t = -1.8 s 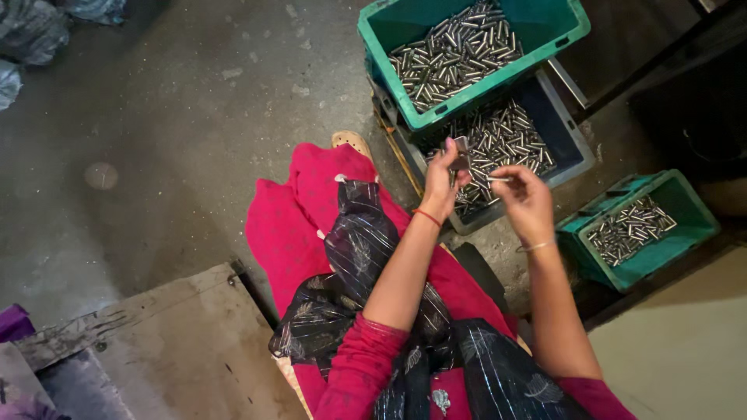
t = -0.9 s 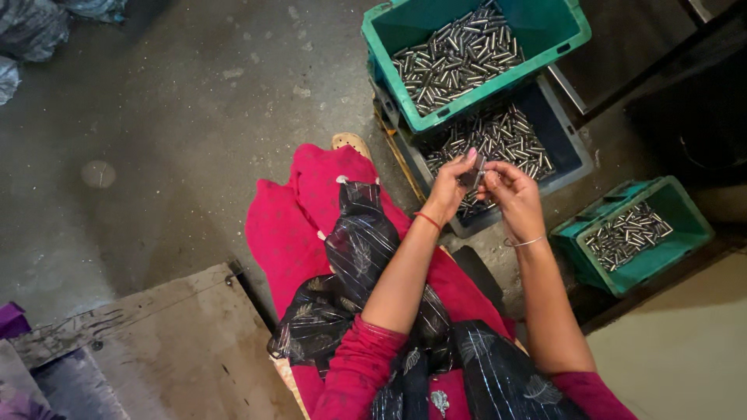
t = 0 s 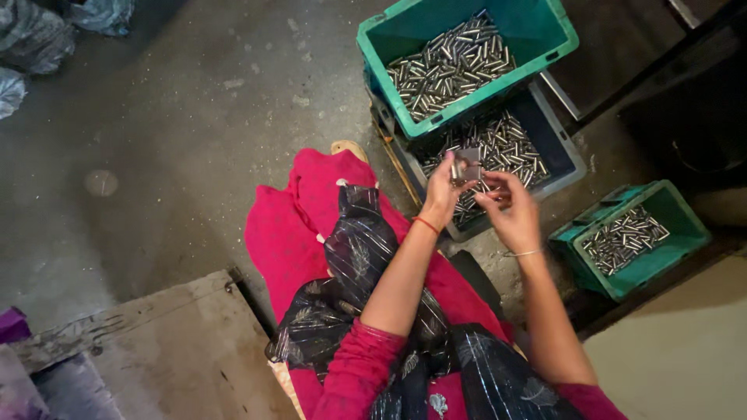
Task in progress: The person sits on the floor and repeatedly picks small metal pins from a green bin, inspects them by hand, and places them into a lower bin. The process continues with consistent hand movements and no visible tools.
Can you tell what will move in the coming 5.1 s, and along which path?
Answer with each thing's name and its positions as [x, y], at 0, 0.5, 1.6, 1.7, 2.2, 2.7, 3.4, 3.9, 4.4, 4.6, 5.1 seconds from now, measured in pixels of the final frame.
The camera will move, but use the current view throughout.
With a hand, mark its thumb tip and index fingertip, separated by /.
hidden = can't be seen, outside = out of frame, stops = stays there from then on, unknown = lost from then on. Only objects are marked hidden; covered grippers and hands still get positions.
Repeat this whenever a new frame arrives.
small flat metal gauge plate: [468, 165] [465, 165] [469, 159] [474, 159] [508, 175] [529, 206] [540, 235] [499, 231] [468, 161] [480, 151] [463, 151]
handful of shiny metal pins: hidden hidden hidden hidden hidden hidden [456, 130] [477, 120] [487, 171] [480, 185] [457, 187]
left hand: [450, 155]/[470, 161] [457, 149]/[469, 159] [459, 145]/[464, 152] [462, 146]/[468, 157] [506, 165]/[508, 175] [536, 209]/[533, 210] [539, 227]/[533, 227] [491, 222]/[497, 227] [455, 162]/[469, 166] [461, 150]/[480, 157] [446, 151]/[470, 156]
right hand: [478, 197]/[491, 176] [482, 183]/[483, 174] [502, 112]/[509, 91] [490, 63]/[497, 35] [431, 93]/[419, 56] [434, 124]/[408, 87] [454, 144]/[445, 129] [472, 98]/[463, 107] [515, 145]/[501, 150] [503, 168]/[487, 171] [456, 185]/[449, 176]

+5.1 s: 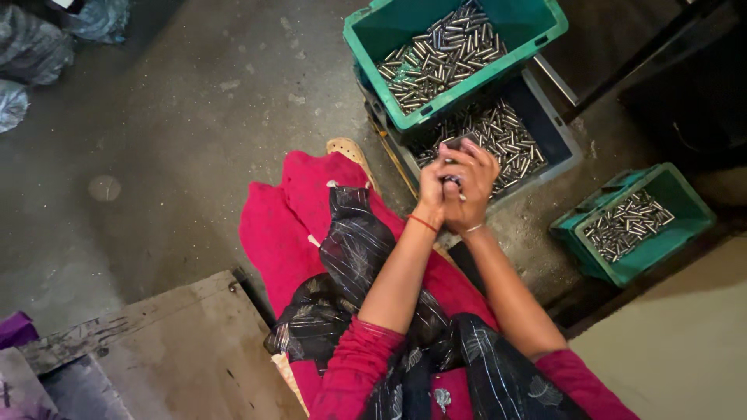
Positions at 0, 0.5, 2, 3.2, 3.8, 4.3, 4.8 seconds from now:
small flat metal gauge plate: [458, 145] [460, 152] [474, 169] [454, 163] [464, 168] [466, 170] [483, 178]
handful of shiny metal pins: [452, 181] [453, 178] [463, 189] [453, 185] [454, 191] [454, 191] [465, 194]
left hand: [441, 145]/[464, 149] [441, 152]/[453, 161] [464, 153]/[478, 165] [442, 149]/[451, 154] [449, 150]/[463, 163] [455, 151]/[469, 168] [473, 157]/[478, 177]
right hand: [449, 180]/[443, 171] [496, 128]/[492, 141] [489, 176]/[484, 171] [457, 188]/[468, 178] [483, 165]/[476, 162] [478, 172]/[478, 171] [504, 176]/[491, 187]

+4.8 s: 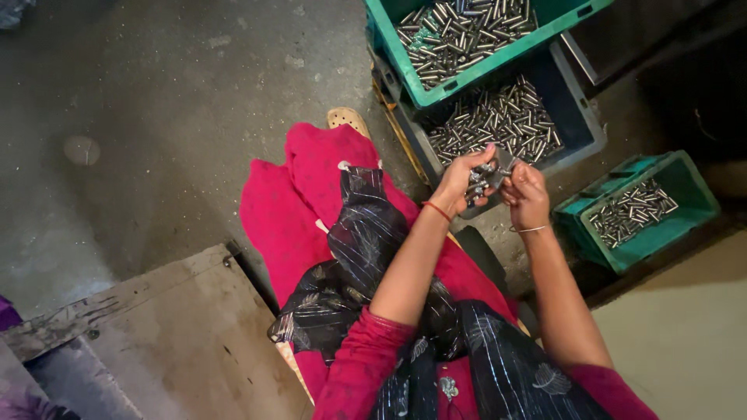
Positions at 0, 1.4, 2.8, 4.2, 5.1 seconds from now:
small flat metal gauge plate: [498, 166] [483, 155] [481, 153] [484, 154] [492, 160]
left hand: [490, 143]/[493, 164] [470, 134]/[481, 157] [467, 134]/[478, 152] [469, 136]/[480, 153] [482, 142]/[487, 158]
right hand: [521, 164]/[505, 174] [501, 164]/[498, 154] [502, 167]/[502, 156] [510, 160]/[503, 152] [488, 179]/[488, 169]

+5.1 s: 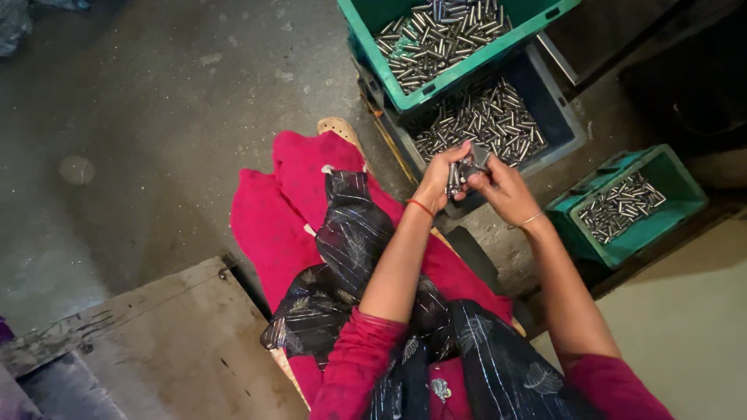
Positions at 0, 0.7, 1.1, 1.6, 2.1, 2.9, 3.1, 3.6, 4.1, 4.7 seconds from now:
small flat metal gauge plate: [477, 157] [477, 158] [467, 147] [463, 146] [472, 150] [467, 143] [465, 146] [475, 154] [475, 157] [463, 145]
left hand: [466, 141]/[472, 156] [467, 140]/[473, 154] [451, 128]/[461, 141] [448, 133]/[455, 148] [458, 134]/[463, 151] [451, 135]/[456, 149] [451, 134]/[458, 150] [463, 137]/[466, 155] [466, 142]/[464, 161] [451, 135]/[457, 146]
right hand: [473, 176]/[473, 167] [484, 168]/[489, 172] [497, 167]/[511, 145] [476, 155]/[484, 144] [483, 160]/[481, 154] [462, 172]/[459, 156] [478, 169]/[472, 163] [488, 164]/[484, 157] [480, 169]/[475, 175] [456, 179]/[471, 153]

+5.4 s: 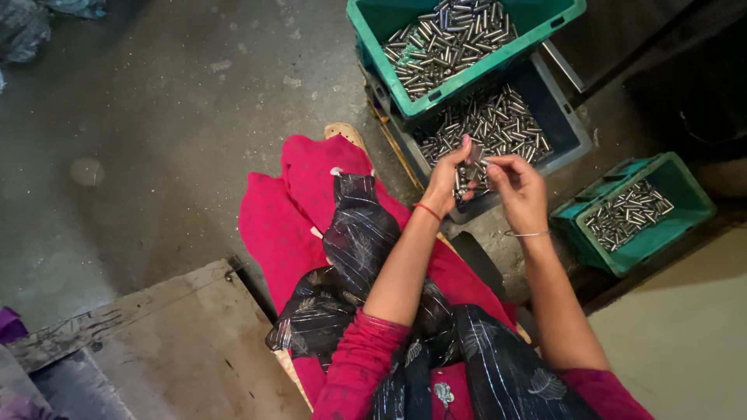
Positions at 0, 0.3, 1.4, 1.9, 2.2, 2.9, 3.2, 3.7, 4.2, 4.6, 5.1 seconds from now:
small flat metal gauge plate: [474, 155] [478, 159] [476, 152] [470, 153] [476, 156] [457, 146] [458, 142] [465, 144] [470, 156] [462, 150] [455, 153]
left hand: [465, 135]/[468, 160] [471, 138]/[473, 160] [456, 142]/[468, 158] [452, 135]/[460, 154] [464, 136]/[466, 159] [438, 131]/[449, 151] [448, 140]/[456, 144] [447, 135]/[459, 148] [461, 135]/[469, 152] [450, 129]/[457, 148] [445, 137]/[456, 151]
right hand: [491, 168]/[490, 162] [490, 171]/[490, 163] [462, 175]/[466, 156] [501, 159]/[494, 153] [491, 164]/[486, 160] [490, 182]/[492, 167] [456, 182]/[470, 157] [454, 182]/[462, 169] [482, 168]/[484, 158] [486, 172]/[488, 163] [460, 186]/[462, 176]

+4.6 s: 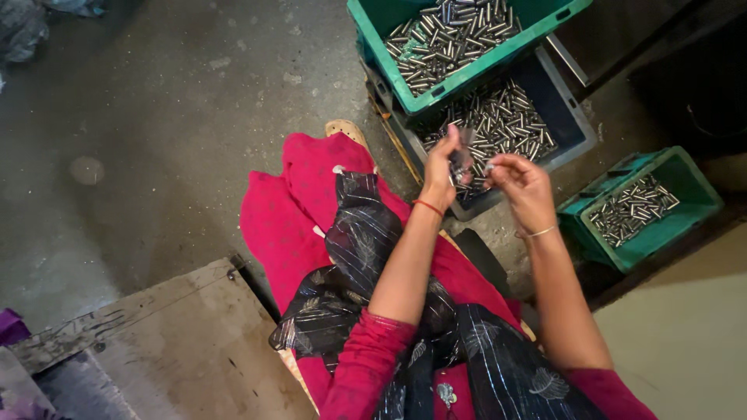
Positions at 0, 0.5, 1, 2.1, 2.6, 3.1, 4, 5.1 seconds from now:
small flat metal gauge plate: [463, 147] [456, 150] [467, 153] [449, 143] [461, 146] [466, 149] [469, 151] [448, 144]
left hand: [451, 126]/[458, 145] [446, 133]/[457, 148] [453, 134]/[465, 152] [431, 125]/[448, 144] [447, 128]/[458, 144] [448, 127]/[462, 141] [460, 128]/[468, 146] [437, 126]/[446, 145]
right hand: [488, 168]/[490, 160] [461, 183]/[464, 173] [508, 152]/[493, 153] [461, 174]/[472, 162] [484, 153]/[476, 148] [483, 162]/[478, 154] [478, 166]/[482, 156] [487, 161]/[486, 152]

